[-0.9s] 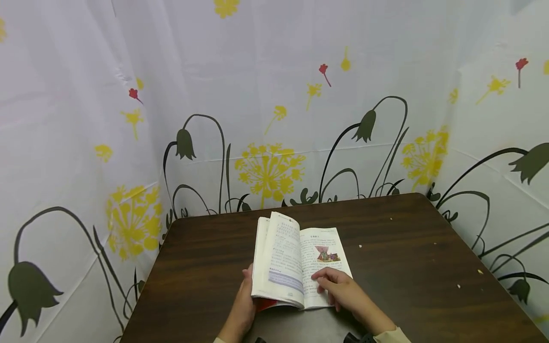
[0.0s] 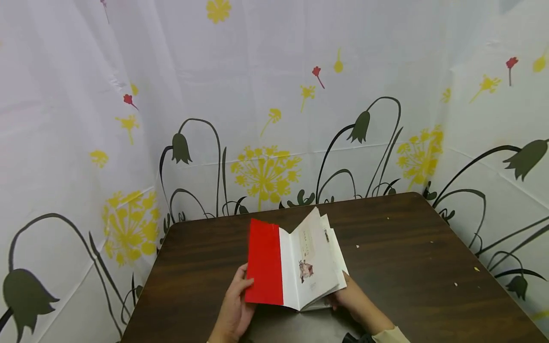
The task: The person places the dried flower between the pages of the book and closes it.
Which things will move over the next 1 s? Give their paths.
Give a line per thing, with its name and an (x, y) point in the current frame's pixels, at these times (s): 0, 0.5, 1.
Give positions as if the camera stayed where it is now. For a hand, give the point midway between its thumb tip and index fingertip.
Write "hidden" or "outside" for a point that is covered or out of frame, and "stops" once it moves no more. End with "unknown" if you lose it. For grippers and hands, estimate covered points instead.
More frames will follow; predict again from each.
red-covered book: (297, 265) (323, 269) (310, 266)
left hand: (247, 263) (295, 304) (249, 267)
right hand: (310, 275) (336, 253) (332, 242)

